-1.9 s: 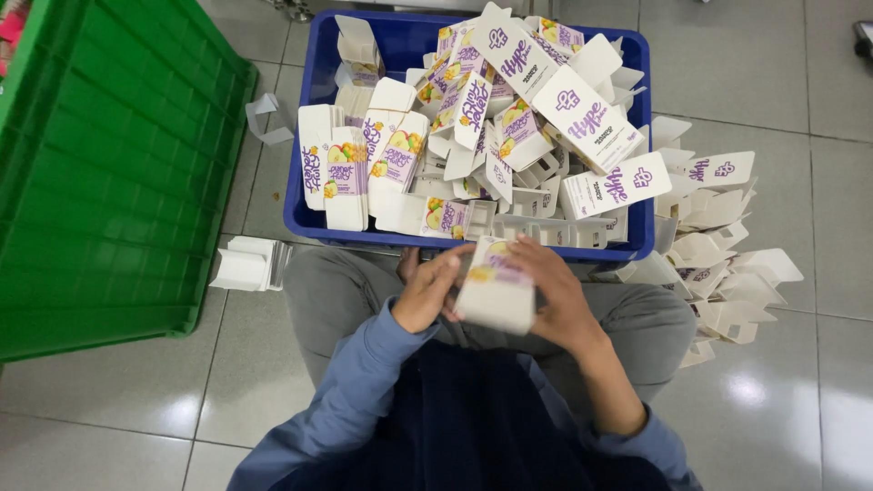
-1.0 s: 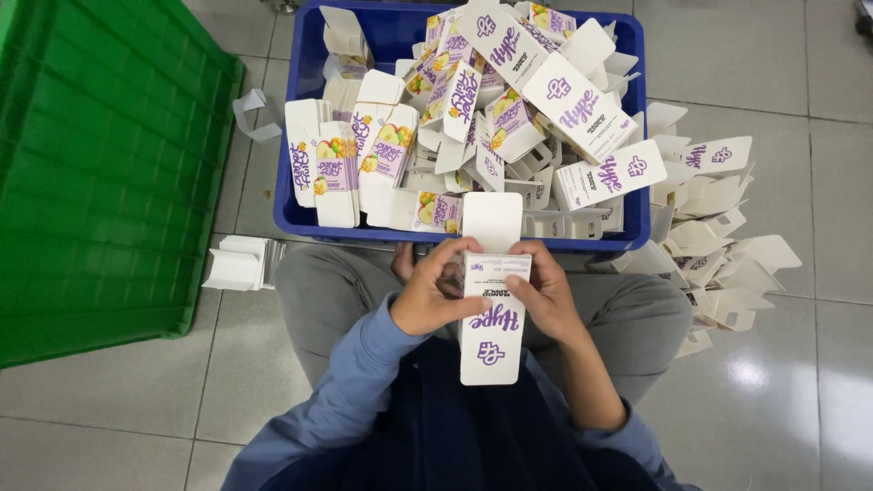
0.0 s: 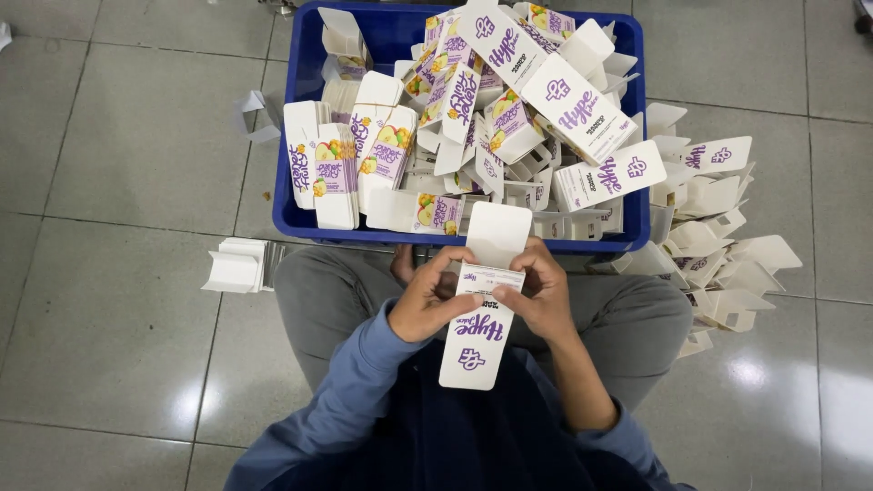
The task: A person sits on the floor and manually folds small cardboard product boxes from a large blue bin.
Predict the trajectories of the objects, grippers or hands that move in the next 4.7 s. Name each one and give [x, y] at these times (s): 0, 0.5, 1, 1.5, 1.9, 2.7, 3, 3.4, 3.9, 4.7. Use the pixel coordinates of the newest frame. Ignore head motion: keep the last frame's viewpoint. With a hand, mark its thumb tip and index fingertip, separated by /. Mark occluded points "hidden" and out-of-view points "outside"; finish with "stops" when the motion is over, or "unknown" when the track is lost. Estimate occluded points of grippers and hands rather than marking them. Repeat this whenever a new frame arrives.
white and purple Hype carton: [486, 299] [481, 278] [475, 283] [479, 284] [476, 286] [480, 290] [480, 294] [485, 298] [538, 324] [570, 272]
left hand: [486, 300]/[481, 263] [493, 312]/[462, 230] [488, 308]/[447, 236] [489, 314]/[445, 234] [486, 313]/[447, 228] [495, 312]/[471, 233] [498, 316]/[475, 242] [513, 317]/[472, 243] [517, 345]/[515, 290] [403, 251]/[384, 221]
right hand: [490, 291]/[514, 286] [474, 283]/[569, 220] [497, 281]/[497, 270] [499, 264]/[496, 245] [503, 274]/[483, 246] [481, 279]/[492, 258] [481, 277]/[484, 257] [489, 282]/[498, 255] [527, 284]/[525, 293] [587, 265]/[577, 263]

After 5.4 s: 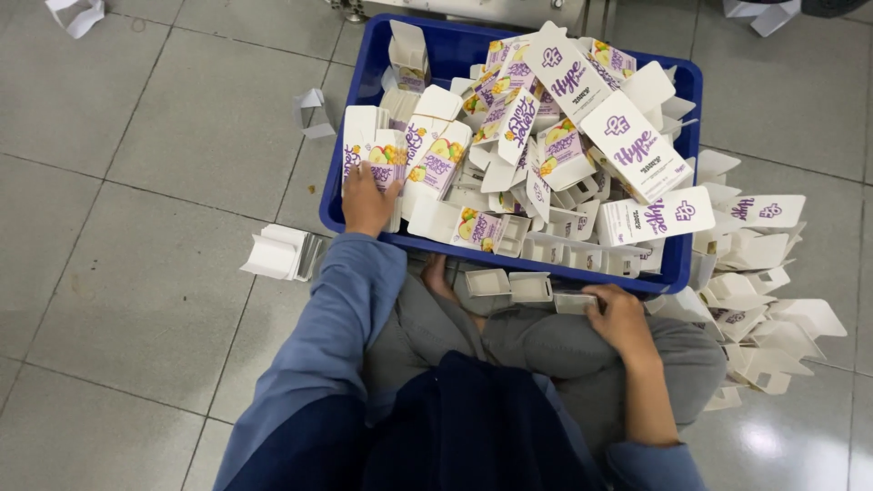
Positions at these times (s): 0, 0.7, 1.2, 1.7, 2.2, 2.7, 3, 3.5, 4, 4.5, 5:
white and purple Hype carton: [576, 303] [586, 292] [585, 293] [585, 290] [593, 296] stops
stack of flat printed cartons: [385, 170] [389, 172] [391, 172] [390, 174] [343, 161] [359, 164] [366, 165] [371, 167] [375, 168] [373, 168] [379, 174]
left hand: [402, 186]/[364, 164] [407, 177]/[357, 161] [405, 183]/[340, 161] [407, 191]/[358, 170] [366, 168]/[338, 158] [391, 179]/[355, 168] [390, 179]/[368, 166] [386, 183]/[374, 167] [378, 189]/[371, 164] [384, 187]/[363, 160] [384, 190]/[364, 161]
right hand: [594, 307]/[583, 294] [594, 302]/[600, 286] [583, 302]/[584, 287] [571, 300]/[569, 287] [425, 227]/[420, 215] [387, 191]/[386, 177] [386, 191]/[386, 179] [390, 191]/[388, 179] [395, 190]/[395, 174] [388, 200]/[390, 185] [387, 200]/[393, 187]

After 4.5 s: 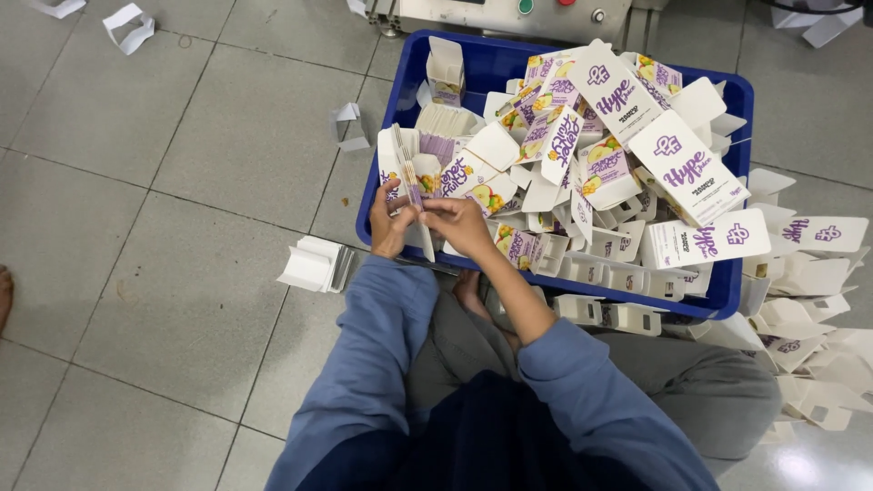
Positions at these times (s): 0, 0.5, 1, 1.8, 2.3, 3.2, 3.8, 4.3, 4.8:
white and purple Hype carton: hidden hidden hidden [442, 252] [523, 281] [565, 308] [563, 331] [565, 360] [568, 360]
stack of flat printed cartons: [411, 190] [416, 194] [418, 196] [439, 202] stops
left hand: [417, 205]/[396, 178] [417, 209]/[396, 179] [418, 209]/[396, 179] [479, 264]/[448, 245] [526, 296]/[514, 304] [563, 366]/[533, 263] [565, 346]/[539, 271] [575, 366]/[557, 337] [573, 357]/[565, 322]
right hand: [422, 220]/[424, 204] [421, 220]/[427, 206] [425, 220]/[428, 207] [481, 243]/[488, 211] [543, 294]/[553, 280] [602, 327]/[589, 333] [575, 337]/[605, 280] [592, 342]/[589, 348] [580, 346]/[609, 317]

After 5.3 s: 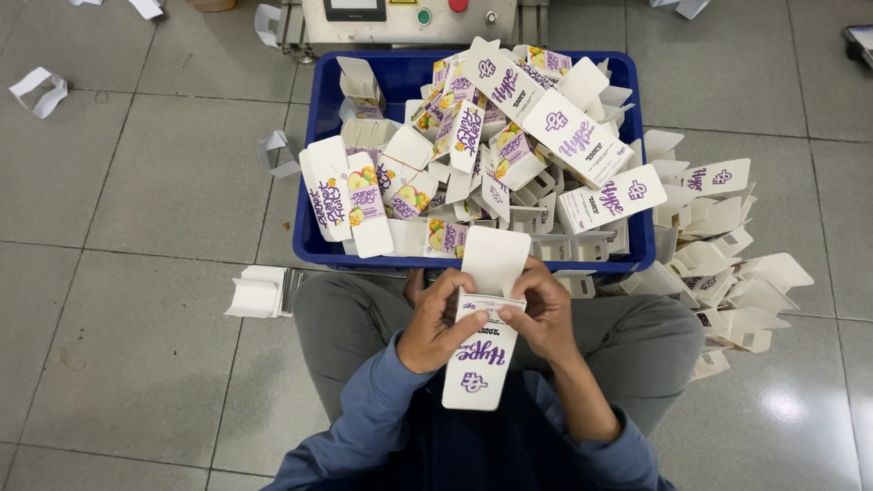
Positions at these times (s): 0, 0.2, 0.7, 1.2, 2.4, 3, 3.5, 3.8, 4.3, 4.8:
white and purple Hype carton: [486, 321] [485, 319] [483, 335] [480, 326] [471, 309] [470, 302] [475, 302] [487, 318] stops
left hand: [488, 316]/[477, 296] [490, 316]/[480, 290] [491, 324]/[479, 294] [485, 315]/[471, 273] [493, 333]/[461, 255] [493, 327]/[458, 248] [495, 323]/[458, 237] [474, 285]/[476, 249] [475, 284]/[478, 261] [476, 280]/[481, 263]
right hand: [496, 311]/[511, 305] [495, 313]/[544, 236] [503, 286]/[504, 276] [504, 327]/[493, 285] [494, 274]/[481, 261] [478, 294]/[474, 257] [481, 293]/[484, 260] [499, 281]/[504, 261] [502, 274]/[508, 261] [506, 270]/[510, 261]

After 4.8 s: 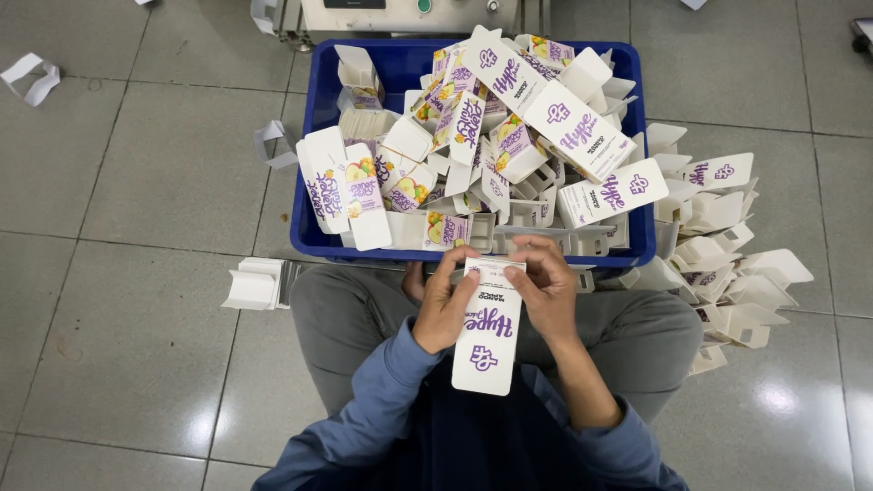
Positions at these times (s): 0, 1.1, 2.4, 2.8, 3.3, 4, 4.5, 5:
white and purple Hype carton: [488, 314] [525, 306] [474, 344] stops
white and purple Hype carton: hidden hidden hidden hidden hidden hidden [399, 225] [479, 271]
stack of flat printed cartons: [364, 195] [364, 195] [375, 197] [381, 200] [385, 218] [374, 223] [356, 231] [325, 167]
left hand: [474, 276]/[479, 259] [258, 251]/[221, 241] [323, 259]/[309, 246] [334, 220]/[344, 199] [398, 243]/[392, 207] [384, 240]/[374, 200] [359, 242]/[364, 218] [357, 175]/[291, 161]
right hand: [505, 266]/[508, 257] [521, 323]/[536, 283] [389, 202]/[395, 198] [424, 210]/[426, 205] [405, 264]/[418, 222] [390, 268]/[397, 227] [416, 251]/[411, 231] [516, 317]/[485, 281]

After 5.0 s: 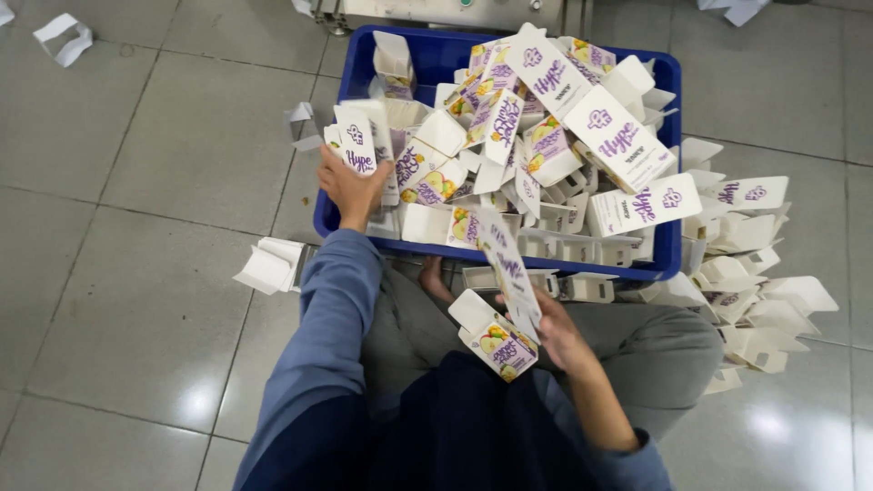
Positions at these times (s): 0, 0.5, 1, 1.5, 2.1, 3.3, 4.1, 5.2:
white and purple Hype carton: [510, 274] [488, 289] [501, 280] [512, 274] [571, 294] [547, 313] [537, 333] [533, 320]
stack of flat printed cartons: [360, 153] [376, 188] stops
left hand: [389, 164]/[324, 143] [524, 346]/[511, 277] [528, 296]/[507, 284] [528, 306]/[502, 255] [462, 258]/[511, 260] [535, 318]/[522, 257] [535, 300]/[534, 294] [550, 349]/[519, 255]
right hand: [547, 325]/[514, 284] [489, 356]/[520, 267] [499, 317]/[515, 336] [520, 340]/[560, 274] [559, 309]/[571, 278] [572, 307]/[579, 257] [566, 291]/[563, 317] [548, 298]/[548, 277]

